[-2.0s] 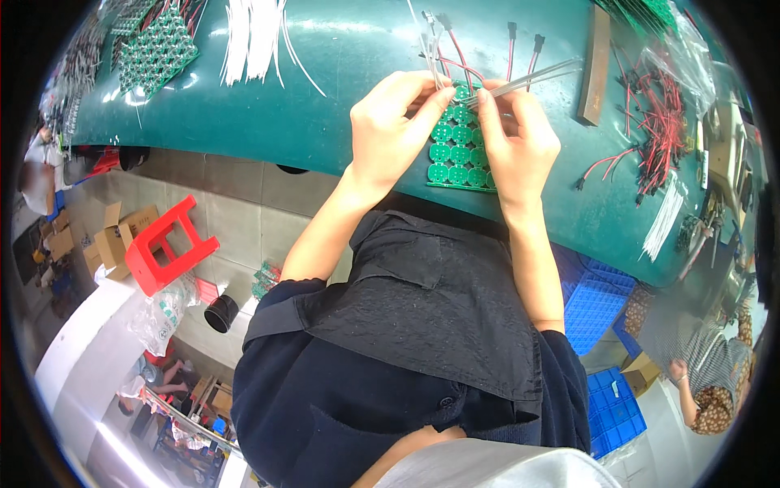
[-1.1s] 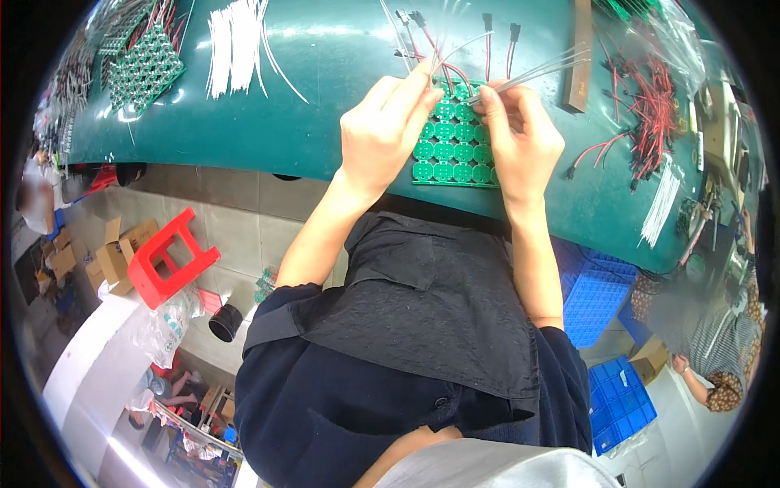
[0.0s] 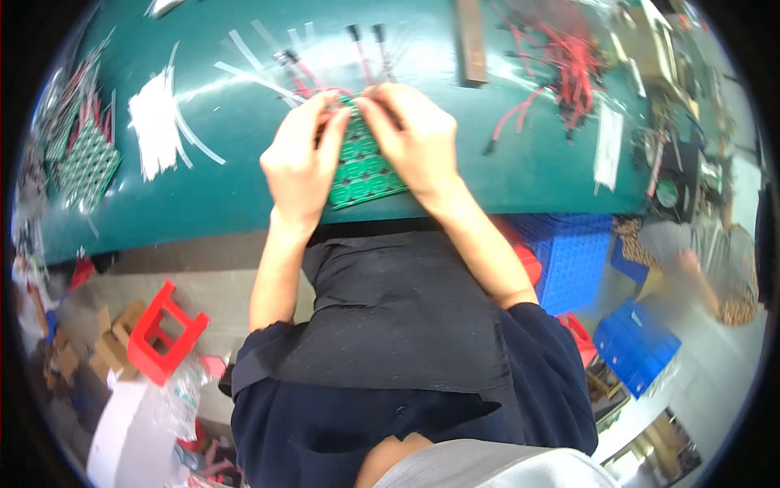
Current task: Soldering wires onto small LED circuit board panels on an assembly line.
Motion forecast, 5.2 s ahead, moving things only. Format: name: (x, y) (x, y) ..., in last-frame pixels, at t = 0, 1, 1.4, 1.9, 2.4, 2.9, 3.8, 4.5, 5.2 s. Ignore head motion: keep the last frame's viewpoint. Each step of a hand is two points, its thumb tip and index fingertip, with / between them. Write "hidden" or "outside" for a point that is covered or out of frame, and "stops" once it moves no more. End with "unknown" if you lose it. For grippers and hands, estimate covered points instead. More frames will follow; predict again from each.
bunch of white wires: (305, 90) (322, 84) (329, 82) (357, 85) (363, 77) (387, 74) hidden hidden hidden
bunch of grey wires: (384, 79) (421, 73) (436, 70) (415, 67) (450, 65) hidden hidden hidden hidden
red-black connector wire: (503, 121) (503, 121) (503, 121) (503, 121) (503, 121) (503, 121) (468, 135) (391, 125) (389, 111)
red-black connector wire: (525, 110) (525, 110) (525, 110) (525, 110) (525, 110) (525, 110) (525, 110) (525, 110) (538, 100)
left hand: (347, 113)/(333, 94) (349, 115)/(343, 107) (369, 107)/(357, 95) (373, 104)/(361, 90) (386, 99)/(374, 84) (395, 95)/(385, 90) (415, 167)/(416, 150) (410, 134)/(406, 123) (397, 121)/(389, 115)
right hand: (362, 103)/(371, 95) (418, 88)/(421, 81) (396, 98)/(404, 91) (392, 103)/(398, 86) (415, 93)/(422, 86) (436, 97)/(444, 80) (445, 169)/(461, 178) (454, 131)/(451, 121) (536, 117)/(539, 117)

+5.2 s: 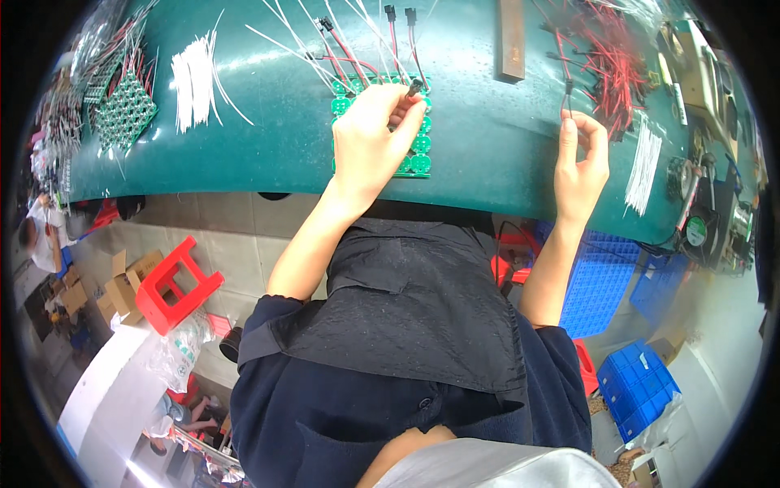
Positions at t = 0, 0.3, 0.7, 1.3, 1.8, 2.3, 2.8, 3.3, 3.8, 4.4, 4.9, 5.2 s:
red-black connector wire: (412, 93) (416, 84) (407, 63) (407, 63) (407, 63) (407, 63) (407, 63) (407, 63) (407, 63) hidden hidden hidden
red-black connector wire: (567, 100) (569, 136) (432, 115) (384, 109) (370, 100) (374, 102) (381, 89) (381, 74) (381, 74) hidden hidden hidden
red-black connector wire: hidden hidden hidden hidden hidden hidden (570, 84) (421, 110) (335, 101) (351, 101) (361, 102) (361, 79)
red-black connector wire: hidden hidden hidden hidden hidden hidden hidden (449, 112) (424, 116) (446, 114) (481, 68) (415, 77)
left hand: (422, 105)/(414, 99) (429, 104)/(419, 93) (446, 135)/(437, 111) (414, 127)/(417, 117) (403, 105)/(399, 94) (402, 103)/(397, 94) (410, 103)/(388, 89) (436, 147)/(430, 126) (378, 110)/(373, 97) (383, 106)/(379, 95) (387, 105)/(379, 99) (394, 106)/(376, 99)
right hand: (565, 120)/(569, 121) (576, 124)/(574, 120) (458, 133)/(451, 122) (425, 156)/(425, 150) (594, 86)/(604, 76) (556, 66)/(574, 66) (576, 97)/(568, 99) (436, 152)/(448, 142) (454, 107)/(449, 94) (468, 130)/(475, 122) (479, 97)/(475, 88) (429, 105)/(435, 96)

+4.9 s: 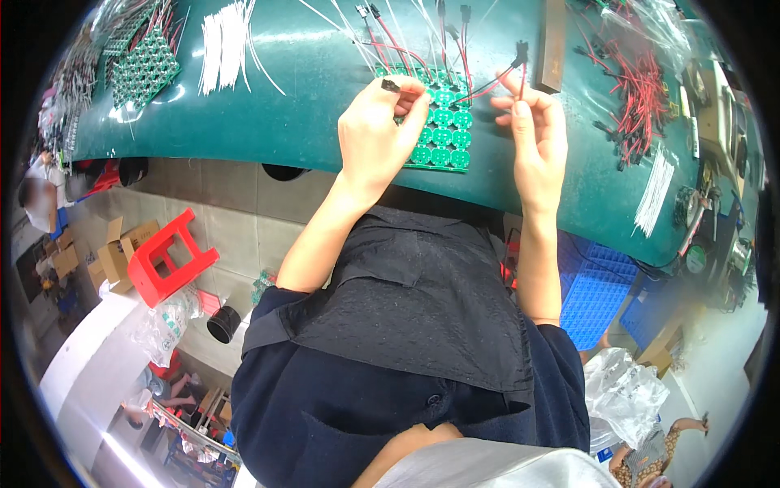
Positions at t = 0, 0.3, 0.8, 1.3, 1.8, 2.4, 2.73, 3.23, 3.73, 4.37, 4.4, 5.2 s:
red-black connector wire: (403, 89) (407, 67) (408, 68) (408, 68) (408, 68) (408, 68) (408, 68) (408, 68) hidden hidden hidden hidden
red-black connector wire: (523, 76) (459, 74) (433, 132) (380, 116) (375, 97) (376, 102) (387, 81) (391, 75) hidden hidden hidden hidden
red-black connector wire: hidden hidden hidden hidden (626, 125) (622, 120) (619, 109) (609, 104) (498, 136) (350, 75) (350, 75) (347, 100)
left hand: (426, 96)/(419, 89) (432, 99)/(416, 89) (461, 146)/(457, 126) (426, 130)/(426, 115) (403, 96)/(397, 83) (405, 96)/(401, 83) (405, 95)/(399, 88) (410, 97)/(400, 83) (453, 148)/(454, 118) (387, 94)/(378, 85) (387, 95)/(377, 85) (385, 98)/(376, 93)
right hand: (517, 102)/(514, 94) (470, 102)/(475, 95) (466, 147)/(470, 137) (436, 145)/(440, 138) (626, 148)/(629, 130) (621, 132)/(630, 124) (607, 128)/(617, 118) (596, 131)/(605, 122) (534, 110)/(530, 102) (673, 182)/(673, 174) (676, 191)/(675, 183) (671, 196)/(669, 193)

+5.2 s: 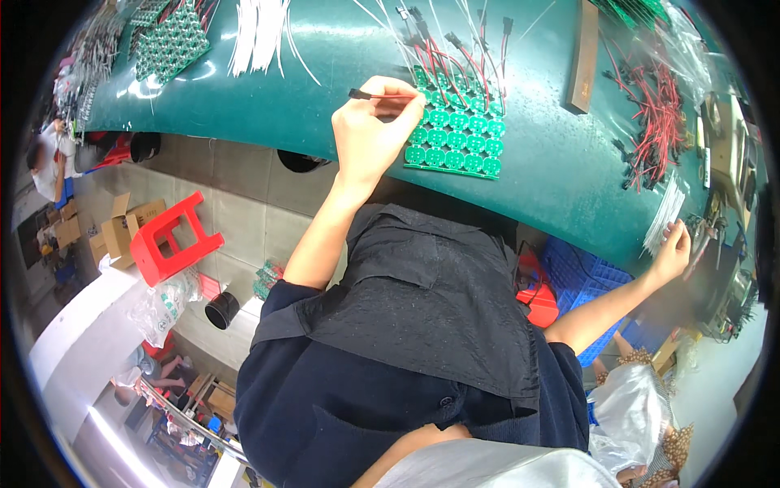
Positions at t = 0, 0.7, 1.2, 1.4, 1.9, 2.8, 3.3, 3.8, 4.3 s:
red-black connector wire: (384, 96) (399, 105) (406, 61) stops
bunch of white wires: hidden hidden hidden hidden (255, 46) (312, 76) (356, 79) (356, 79) (349, 74)
bunch of grey wires: hidden hidden hidden (688, 229) (700, 224) (601, 170) (490, 88) (480, 88) (494, 89)
left hand: (419, 100)/(411, 93) (425, 101)/(416, 96) (432, 99)/(410, 96) (355, 45)/(346, 46) (264, 33)/(262, 38) (354, 87)/(352, 75) (402, 100)/(398, 85) (400, 101)/(397, 87) (397, 95)/(392, 83)
right hand: (679, 223)/(678, 219) (680, 220)/(678, 218) (671, 215)/(675, 216) (673, 218)/(677, 218) (687, 221)/(686, 216) (573, 157)/(577, 151) (446, 100)/(450, 92) (440, 100)/(446, 93) (449, 101)/(456, 91)

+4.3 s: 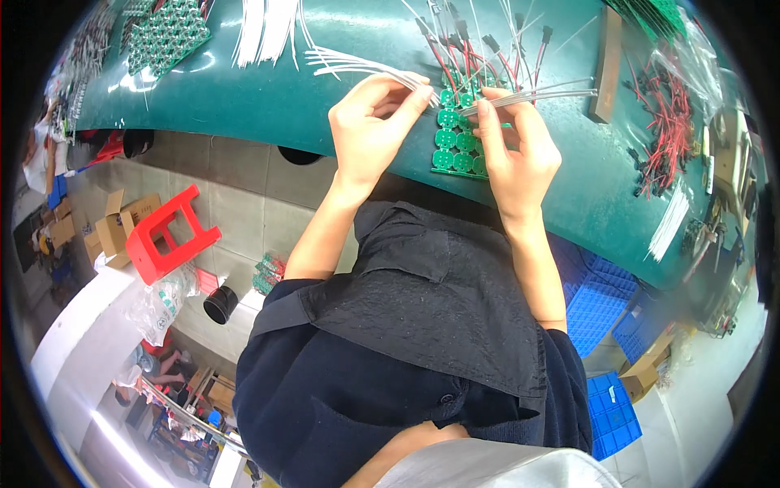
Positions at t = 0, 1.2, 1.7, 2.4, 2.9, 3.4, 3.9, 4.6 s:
bunch of white wires: (372, 68) (402, 72) (414, 86) (468, 64) (466, 71) (436, 69) (462, 95) (494, 79)
bunch of grey wires: (526, 96) (525, 95) (524, 96) (520, 86) (546, 100) (538, 92) (572, 107) (561, 102)
left hand: (423, 94)/(418, 81) (442, 100)/(441, 82) (450, 101)/(447, 91) (459, 103)/(460, 72) (458, 98)/(464, 67) (471, 104)/(467, 92) (471, 105)/(468, 93) (482, 107)/(490, 63)
right hand: (480, 105)/(488, 95) (487, 104)/(494, 95) (483, 103)/(493, 95) (486, 102)/(498, 89) (504, 107)/(514, 99) (498, 108)/(510, 98) (522, 111)/(532, 104) (519, 111)/(529, 104)

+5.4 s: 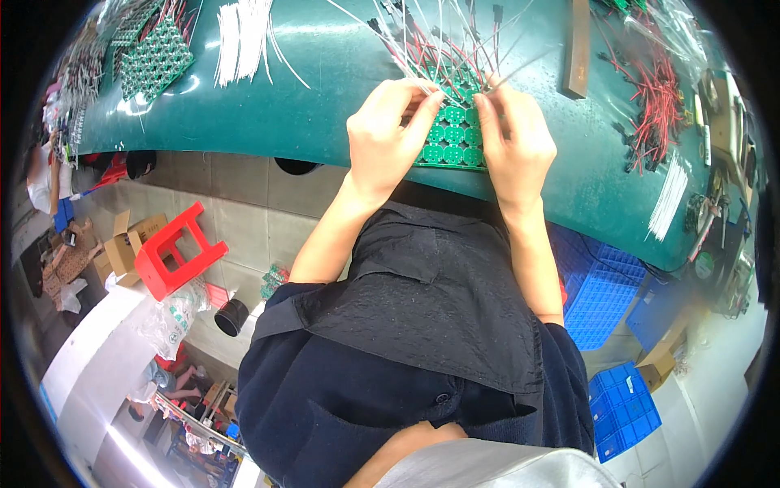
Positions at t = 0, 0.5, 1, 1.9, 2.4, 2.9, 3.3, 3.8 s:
bunch of white wires: (433, 87) (435, 83) (439, 66) (448, 94) (463, 95) (486, 80) (472, 82) (439, 80)
bunch of grey wires: (512, 73) (484, 84) (506, 73) (508, 69) (537, 86) (532, 84) (525, 78) (539, 80)
left hand: (436, 97)/(431, 86) (439, 97)/(433, 86) (444, 99)/(435, 76) (456, 104)/(454, 91) (472, 102)/(469, 90) (475, 102)/(473, 86) (470, 102)/(469, 80) (468, 106)/(462, 92)
right hand: (480, 97)/(489, 81) (456, 106)/(466, 102) (477, 105)/(486, 99) (489, 102)/(497, 92) (507, 101)/(513, 95) (501, 102)/(510, 94) (509, 112)/(517, 102) (510, 109)/(518, 104)

